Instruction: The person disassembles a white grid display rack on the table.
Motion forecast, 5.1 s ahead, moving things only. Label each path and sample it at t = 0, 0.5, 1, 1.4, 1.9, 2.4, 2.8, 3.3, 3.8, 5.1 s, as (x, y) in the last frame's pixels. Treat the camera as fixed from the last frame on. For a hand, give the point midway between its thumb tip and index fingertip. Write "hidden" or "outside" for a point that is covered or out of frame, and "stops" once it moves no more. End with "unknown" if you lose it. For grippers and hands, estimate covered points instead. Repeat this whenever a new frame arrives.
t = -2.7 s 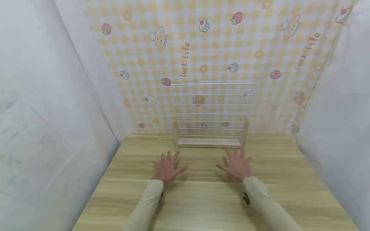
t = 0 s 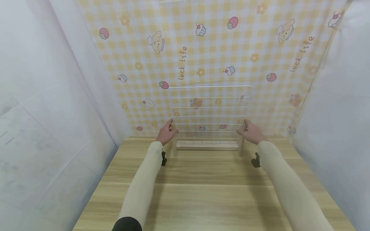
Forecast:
white wire grid panel: (209, 116) (208, 117) (205, 120) (204, 121) (200, 124) (199, 125) (199, 126) (199, 126) (199, 126) (198, 118)
wooden rack base: (208, 146) (207, 147) (205, 149) (204, 150) (202, 153) stops
left hand: (173, 124) (171, 126) (168, 131) (167, 133) (167, 140) (166, 143) stops
right hand: (240, 125) (239, 126) (236, 126) (234, 126) (230, 126) (227, 126) (219, 118) (205, 117) (202, 119) (203, 109)

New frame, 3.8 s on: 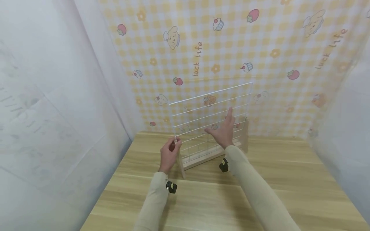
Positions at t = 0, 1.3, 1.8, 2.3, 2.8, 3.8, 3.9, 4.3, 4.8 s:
white wire grid panel: (213, 124) (212, 116) (212, 105) (215, 91) (227, 97) (246, 139) (247, 142) (250, 151) (252, 160)
left hand: (179, 141) (178, 141) (178, 141) (178, 141) (179, 142) (177, 146) (177, 146) (177, 149) (177, 152)
right hand: (216, 117) (217, 107) (219, 95) (224, 79) (237, 84) (250, 125) (250, 127) (252, 134) (250, 141)

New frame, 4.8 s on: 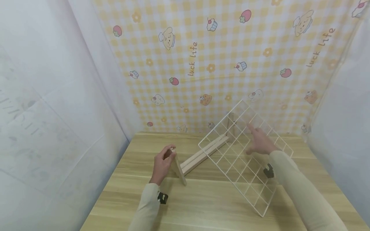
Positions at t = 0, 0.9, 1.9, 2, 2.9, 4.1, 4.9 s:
white wire grid panel: (247, 157) (250, 164) (247, 170) (246, 170) (242, 171) (243, 168) (245, 166)
wooden rack base: (206, 153) (203, 154) (199, 155) stops
left hand: (174, 151) (174, 157) (176, 163) (176, 164) (180, 168) (188, 171) (192, 169)
right hand: (245, 138) (244, 148) (238, 155) (238, 155) (233, 157) (235, 157) (237, 156)

